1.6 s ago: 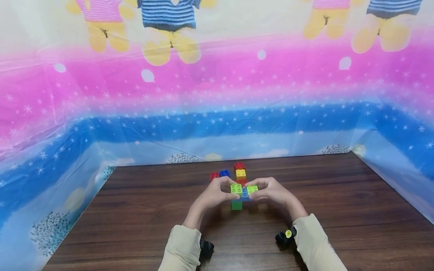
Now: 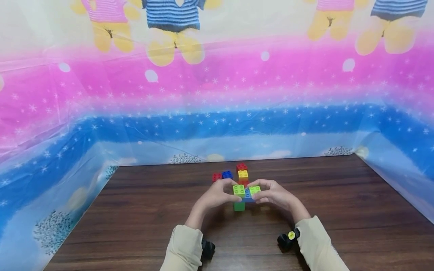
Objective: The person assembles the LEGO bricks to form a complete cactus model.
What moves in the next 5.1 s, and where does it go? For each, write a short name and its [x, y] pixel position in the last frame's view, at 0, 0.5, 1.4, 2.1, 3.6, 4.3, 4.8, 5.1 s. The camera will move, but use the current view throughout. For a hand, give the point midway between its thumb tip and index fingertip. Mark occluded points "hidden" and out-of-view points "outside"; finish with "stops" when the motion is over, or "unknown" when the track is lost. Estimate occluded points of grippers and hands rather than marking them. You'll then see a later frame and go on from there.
long red LEGO brick: [243, 182] [243, 182] [243, 182] [240, 183] [234, 180] [234, 174] [232, 177] [234, 179]
left hand: [235, 189] [230, 195] [227, 180] [231, 182] [225, 180] [226, 173] [222, 177] [225, 178]

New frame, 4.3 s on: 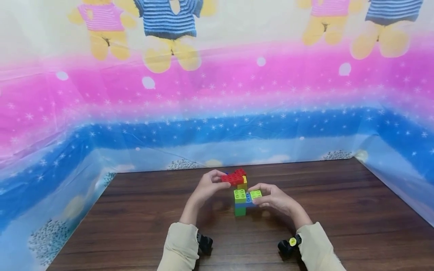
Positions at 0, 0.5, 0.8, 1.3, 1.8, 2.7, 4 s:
right hand: [245, 193] [245, 191] [244, 190] [244, 190] [239, 182] stops

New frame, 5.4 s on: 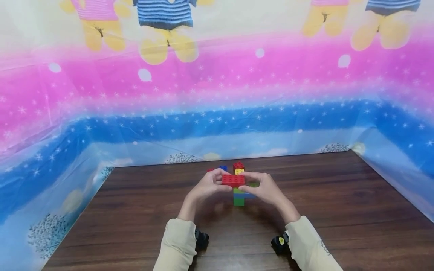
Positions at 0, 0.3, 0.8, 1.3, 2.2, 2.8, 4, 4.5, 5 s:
left hand: [227, 181] [227, 181] [227, 181] [227, 181] [211, 164] [201, 167] [206, 171] stops

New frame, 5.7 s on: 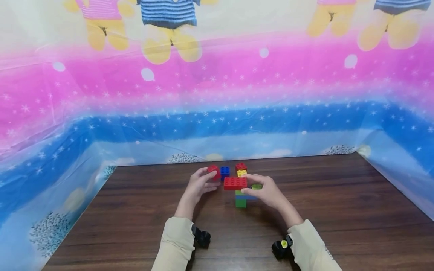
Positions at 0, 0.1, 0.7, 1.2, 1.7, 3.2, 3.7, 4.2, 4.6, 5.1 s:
small red square LEGO brick: [214, 173] [217, 174] [216, 169] [219, 171] [220, 175] stops
left hand: [211, 169] [213, 169] [212, 164] [214, 169] [218, 173] [222, 172] [224, 173] stops

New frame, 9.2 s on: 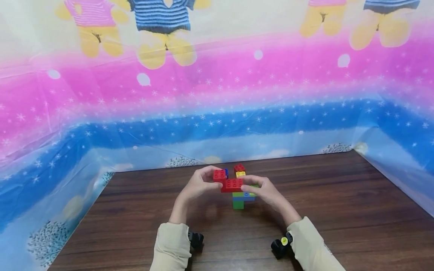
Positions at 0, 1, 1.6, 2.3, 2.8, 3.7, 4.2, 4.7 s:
right hand: [236, 180] [246, 166] [248, 165] [241, 167] [239, 171] [239, 174] stops

